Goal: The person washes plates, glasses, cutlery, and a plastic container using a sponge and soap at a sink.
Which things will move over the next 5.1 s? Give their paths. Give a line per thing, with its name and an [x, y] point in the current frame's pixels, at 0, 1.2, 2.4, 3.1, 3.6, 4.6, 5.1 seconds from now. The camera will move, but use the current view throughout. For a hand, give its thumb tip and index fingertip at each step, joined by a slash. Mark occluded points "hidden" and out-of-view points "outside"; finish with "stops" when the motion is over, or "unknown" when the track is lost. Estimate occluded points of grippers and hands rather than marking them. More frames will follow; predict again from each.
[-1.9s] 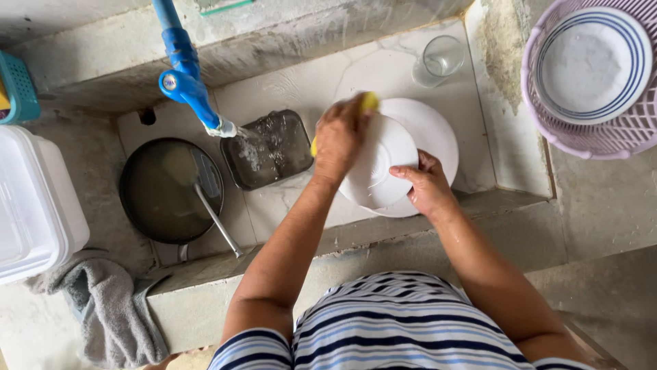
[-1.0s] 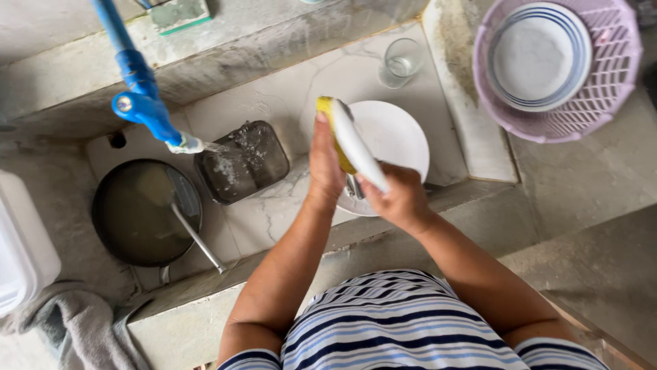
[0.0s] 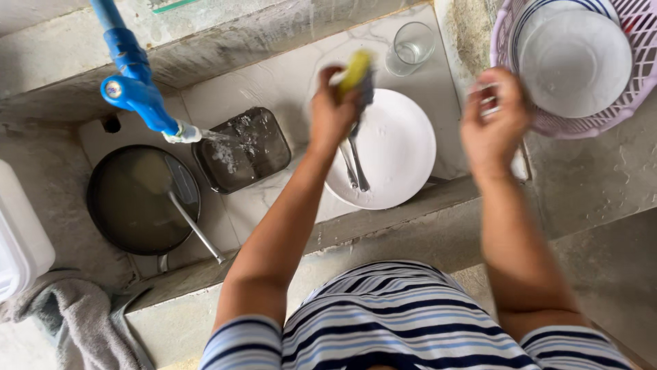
yellow sponge with dark scouring side: [355, 80] [314, 137] [328, 120] [344, 104] [337, 109] outside outside
small clear drinking glass: [411, 47] [303, 129] [348, 164] [345, 172] [353, 162] hidden hidden
left hand: [355, 90]/[346, 77] [315, 150]/[310, 138] [346, 111]/[329, 119] [354, 100]/[337, 119] [334, 103]/[330, 104] outside outside
right hand: [475, 90]/[480, 78] [310, 97]/[307, 103] [359, 153]/[329, 149] [342, 161]/[321, 145] [350, 168]/[344, 126] unknown

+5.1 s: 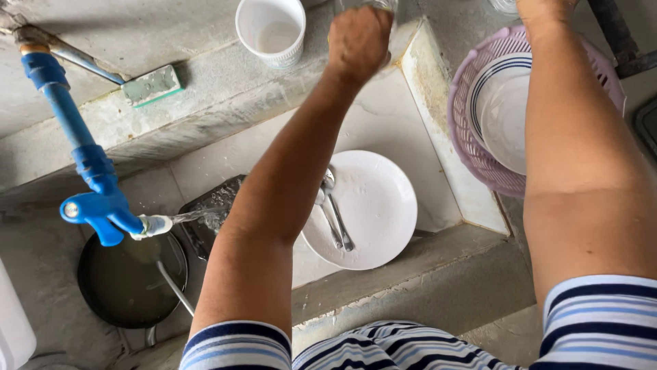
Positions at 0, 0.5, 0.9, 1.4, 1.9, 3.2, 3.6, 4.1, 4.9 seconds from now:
yellow sponge with dark scouring side: [382, 53] [237, 189] [320, 228] [321, 203] [315, 263] [284, 260] [259, 239] [310, 230] [271, 248]
large clear patterned glass: [368, 10] [206, 219] [255, 317] [276, 331] outside outside outside [321, 254] [473, 12]
left hand: [377, 38]/[378, 34] [259, 202]/[248, 189] [324, 256]/[324, 242] [330, 229]/[320, 222] [307, 244]/[310, 236] [281, 237]/[282, 246] [233, 247]/[251, 232] [276, 231]/[289, 220] [242, 252]/[253, 232]

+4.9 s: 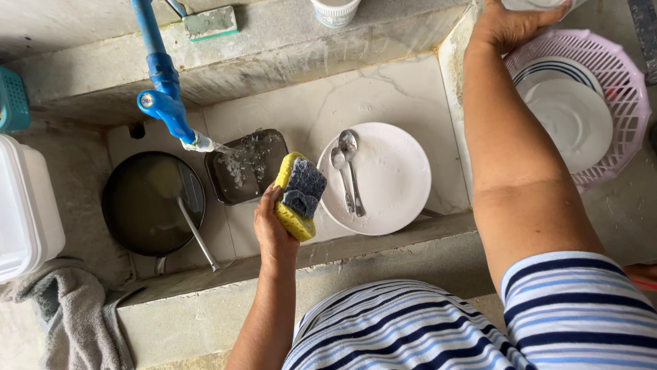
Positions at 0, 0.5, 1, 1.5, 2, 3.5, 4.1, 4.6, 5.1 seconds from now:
yellow sponge with dark scouring side: [299, 195] [292, 195] [293, 195] [280, 175] [280, 157] [328, 208] [336, 184] [366, 204] [268, 184]
black-handled scissors: hidden hidden outside [351, 59] [300, 212] [359, 248] [344, 216] [382, 177] hidden
left hand: [272, 192]/[283, 178] [266, 192]/[277, 177] [269, 190]/[279, 177] [249, 181]/[258, 160] [255, 139]/[274, 150] [354, 230]/[335, 202] [289, 186]/[327, 171] [369, 186]/[371, 179] [256, 171]/[257, 166]

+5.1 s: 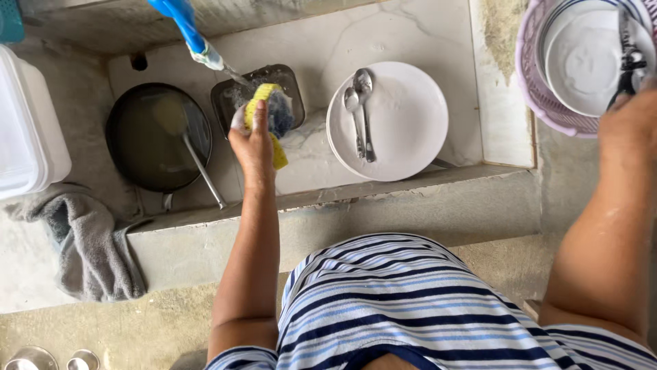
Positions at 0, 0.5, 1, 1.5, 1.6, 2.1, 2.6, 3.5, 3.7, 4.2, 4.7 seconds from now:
yellow sponge with dark scouring side: [270, 119] [158, 192] [174, 175] [263, 113] [268, 112] [219, 99] [255, 111] [244, 110] [236, 120] [279, 132] [291, 132]
bunch of metal spoons: [360, 111] [330, 123] [266, 116] [236, 152] [232, 156] [223, 153] [224, 143] [218, 144] [224, 151] [238, 157] [242, 153]
left hand: [258, 102]/[259, 100] [134, 186]/[139, 175] [159, 168]/[161, 160] [272, 121]/[267, 113] [278, 120]/[269, 113] [235, 108]/[229, 101] [271, 123]/[268, 114] [244, 110]/[237, 104] [237, 105]/[234, 100] [281, 118]/[279, 112] [288, 115]/[289, 113]

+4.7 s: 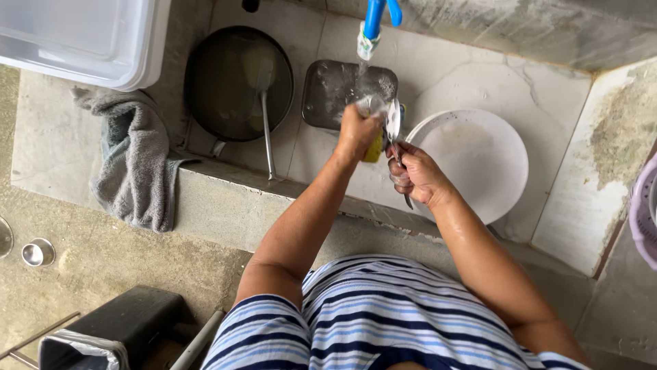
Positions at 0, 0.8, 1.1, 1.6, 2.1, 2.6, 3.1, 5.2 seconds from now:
yellow sponge with dark scouring side: [378, 125] [347, 101] [366, 115] [371, 106] [358, 94] [340, 94] [403, 115] hidden
bunch of metal spoons: [394, 139] [382, 133] [386, 141] [386, 137] [383, 128] [384, 110] [383, 68] outside
left hand: [384, 109]/[384, 106] [360, 97]/[350, 85] [373, 127]/[378, 120] [383, 123]/[385, 117] [362, 86]/[362, 66] [331, 51]/[348, 67] [412, 76]/[413, 95] unknown
right hand: [394, 146]/[390, 156] [390, 157]/[387, 160] [393, 156]/[389, 158] [395, 159]/[390, 150] [403, 155]/[402, 156] [396, 145]/[395, 155] [423, 119]/[393, 136] [472, 147]/[503, 128]

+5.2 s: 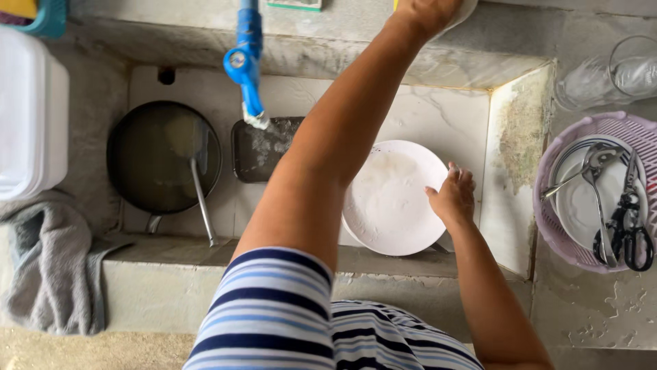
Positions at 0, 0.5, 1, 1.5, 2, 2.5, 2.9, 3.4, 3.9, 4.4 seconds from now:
yellow sponge with dark scouring side: hidden hidden hidden [384, 132] [403, 177] [430, 202] [388, 159] [415, 64] [442, 198] [385, 140]
large white dinner plate: [396, 197] [420, 180] [454, 176] [417, 216] [416, 195] [434, 195] [401, 221] [424, 228] [441, 200] [496, 276]
right hand: [427, 188]/[454, 167] [456, 179]/[470, 181] [486, 181]/[479, 174] [498, 207]/[491, 182] [497, 188]/[487, 165] [508, 177]/[488, 151] [450, 200]/[466, 173] [474, 217]/[474, 205] [474, 190]/[467, 176] [466, 293]/[465, 283]

